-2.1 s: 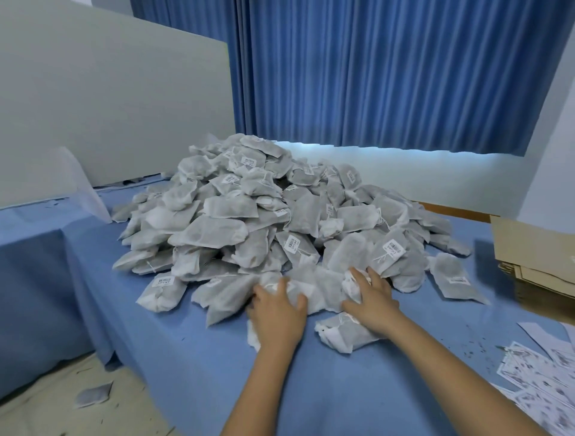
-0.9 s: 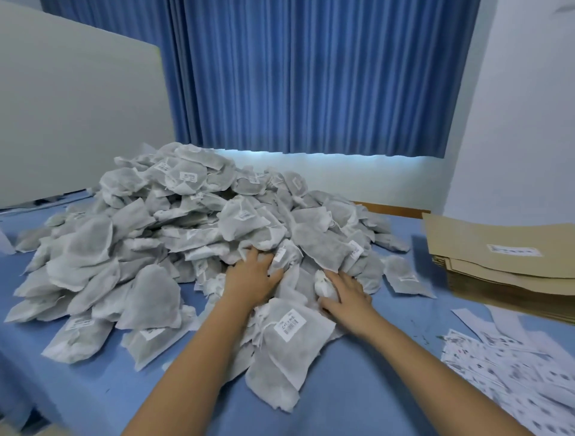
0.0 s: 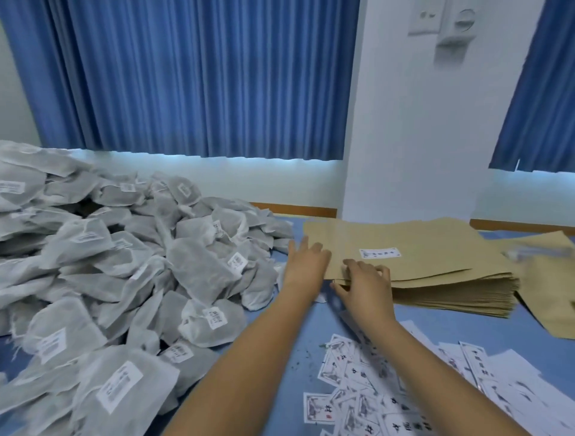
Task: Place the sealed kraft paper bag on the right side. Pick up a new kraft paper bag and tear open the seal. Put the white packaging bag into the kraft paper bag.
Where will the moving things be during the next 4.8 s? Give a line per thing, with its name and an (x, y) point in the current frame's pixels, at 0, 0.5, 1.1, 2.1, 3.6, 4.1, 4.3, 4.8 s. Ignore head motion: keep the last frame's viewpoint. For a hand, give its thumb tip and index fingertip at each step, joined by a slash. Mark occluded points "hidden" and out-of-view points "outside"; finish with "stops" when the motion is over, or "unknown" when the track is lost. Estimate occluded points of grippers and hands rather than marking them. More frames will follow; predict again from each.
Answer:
kraft paper bag: (386, 252) (431, 297) (487, 334) (406, 357) (439, 358) (357, 324) (374, 333) (396, 325)
bunch of white sachets: (212, 322) (212, 322) (212, 322) (212, 322) (212, 322) (212, 322) (197, 327) (258, 344)
left hand: (318, 271)/(322, 257) (282, 269)/(297, 257) (373, 346)/(380, 318) (355, 331)/(341, 333) (328, 319)/(360, 298) (292, 302)/(248, 288) (271, 325)/(243, 296) (288, 337)/(275, 320)
right hand: (333, 277)/(342, 263) (428, 289)/(452, 297) (360, 336)/(348, 320) (362, 327)/(354, 312) (396, 354)/(383, 352) (391, 327)/(375, 280) (398, 322)/(382, 324) (411, 322)/(409, 322)

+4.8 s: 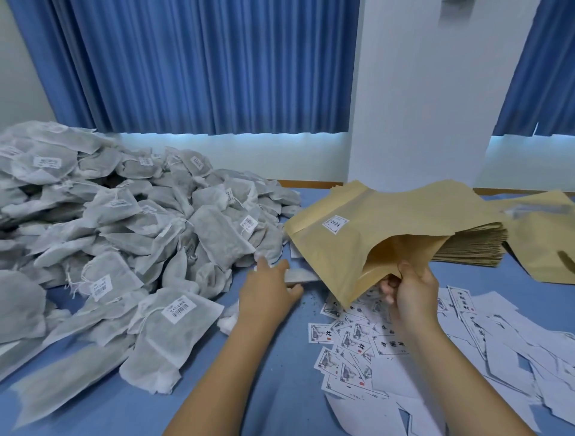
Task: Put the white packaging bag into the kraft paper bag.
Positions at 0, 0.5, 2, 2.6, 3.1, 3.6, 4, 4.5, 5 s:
kraft paper bag: (364, 229) (386, 224) (383, 205) (374, 214) (374, 221) (390, 221) (365, 221) (343, 221) (338, 235)
bunch of white sachets: (270, 286) (228, 270) (389, 261) (376, 241) (382, 245) hidden hidden hidden hidden
bunch of white sachets: (221, 236) (221, 236) (221, 236) (221, 236) (238, 229) (362, 254) (397, 262) hidden hidden
left hand: (295, 281)/(284, 268) (256, 281)/(238, 258) (385, 217)/(372, 220) (284, 221)/(280, 211) (247, 239)/(238, 241) (345, 233)/(375, 231) (380, 257)/(374, 245) (368, 243)/(376, 230) (305, 266)/(317, 228)
right hand: (400, 264)/(398, 262) (412, 258)/(409, 253) (383, 275)/(393, 245) (383, 261)/(385, 250) (387, 265)/(393, 247) (386, 266)/(385, 253) (379, 282)/(375, 263) (371, 278)/(366, 262) (402, 290)/(408, 283)

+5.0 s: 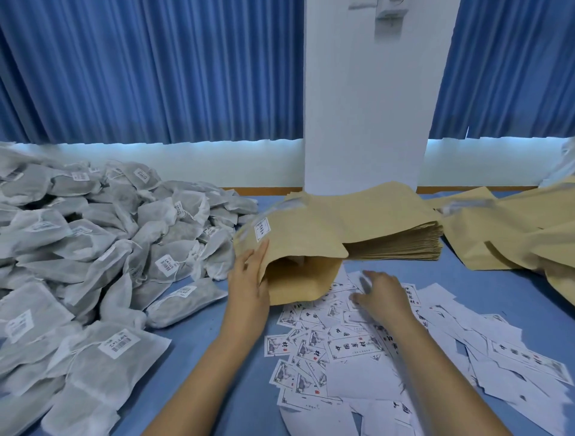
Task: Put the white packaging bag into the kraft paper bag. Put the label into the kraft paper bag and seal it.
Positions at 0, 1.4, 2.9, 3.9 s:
kraft paper bag: (289, 243) (292, 236) (303, 250) (304, 251)
printed paper label: (364, 286) (291, 258) hidden hidden
left hand: (258, 277)/(267, 237) (257, 282)/(265, 231) (292, 324)/(311, 305) (299, 324)/(316, 298)
right hand: (355, 291)/(361, 283) (324, 295)/(317, 311) (361, 262)/(359, 264) (329, 283)/(329, 289)

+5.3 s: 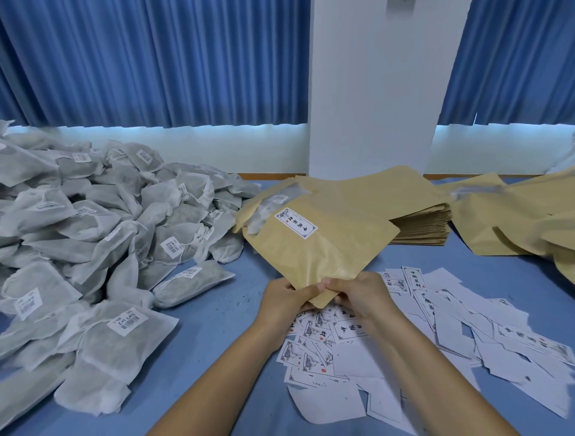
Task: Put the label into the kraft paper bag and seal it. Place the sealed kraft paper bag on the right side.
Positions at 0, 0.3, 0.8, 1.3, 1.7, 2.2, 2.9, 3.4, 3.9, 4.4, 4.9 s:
kraft paper bag: (314, 236) (315, 237) (312, 240) (327, 252) (310, 271) (349, 244) outside (536, 203) stops
kraft paper bag: (382, 191) (382, 191) (382, 191) (382, 191) (382, 191) (382, 191) (414, 192) (388, 198) (359, 202) (287, 152) (275, 179)
left hand: (321, 285)/(319, 282) (322, 287)/(316, 276) (320, 288)/(314, 276) (329, 316)/(331, 298) (256, 238)/(275, 243) (299, 194)/(312, 196) (454, 214)/(455, 202) (333, 252)/(346, 242) (308, 235)/(311, 238) (224, 201)/(234, 206) (213, 209)/(225, 209)
right hand: (322, 282)/(326, 284) (332, 267)/(333, 268) (338, 258)/(338, 261) (395, 250)/(399, 259) (388, 255)/(383, 254) (444, 264)/(437, 261) outside (471, 227)/(435, 236) (425, 235)/(414, 237) (379, 232)/(370, 222) (365, 226)/(383, 219)

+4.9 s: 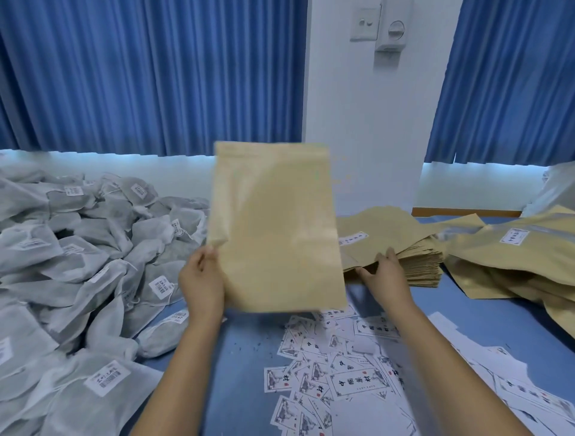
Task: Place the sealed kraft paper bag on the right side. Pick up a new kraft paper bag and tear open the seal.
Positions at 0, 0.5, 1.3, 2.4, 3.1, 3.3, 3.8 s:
kraft paper bag: (274, 227) (329, 289) (310, 292) (310, 271) (313, 266) (327, 260) (355, 257)
bunch of white sachets: (167, 283) (167, 283) (167, 283) (167, 283) (167, 283) (167, 283) (200, 290)
left hand: (208, 250)/(220, 250) (257, 285)/(279, 287) (355, 342)/(361, 311) (329, 313)/(328, 318) (283, 281)/(307, 266) (231, 279)/(213, 254) (244, 290)/(228, 285)
right hand: (360, 268)/(377, 260) (398, 265)/(360, 276) (390, 290)/(351, 286) (335, 316)/(324, 312) (353, 321)/(338, 309) (354, 289)/(350, 287) (367, 291)/(368, 289)

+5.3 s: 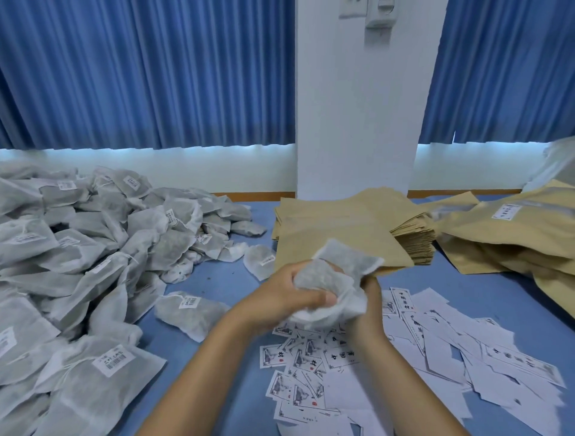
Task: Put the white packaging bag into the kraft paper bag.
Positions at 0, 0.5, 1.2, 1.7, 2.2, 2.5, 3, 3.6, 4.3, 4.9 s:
kraft paper bag: (337, 229) (347, 227) (335, 226) (290, 242) (305, 208) (321, 225) (335, 221) (330, 226) (300, 225) (292, 233)
bunch of white sachets: (331, 286) (336, 253) hidden hidden hidden hidden hidden hidden hidden hidden
white sachet with barcode: (190, 315) (190, 315) (190, 315) (190, 315) (190, 315) (174, 310) (266, 257) (260, 189) (342, 254) hidden
left hand: (334, 307)/(346, 285) (336, 277)/(341, 273) (308, 255)/(310, 248) (311, 264)/(307, 251) (344, 258)/(344, 246) (223, 298)/(203, 292) (293, 271)/(276, 257) (271, 204)/(261, 199) (313, 236)/(311, 230) (311, 243)/(309, 237)
right hand: (344, 279)/(334, 277) (335, 278)/(326, 290) (322, 277)/(315, 274) (334, 279)/(326, 271) (339, 258)/(338, 235) (356, 262)/(361, 242) (364, 258)/(368, 238) (356, 263)/(354, 243) (326, 273)/(325, 253) (324, 284)/(315, 260)

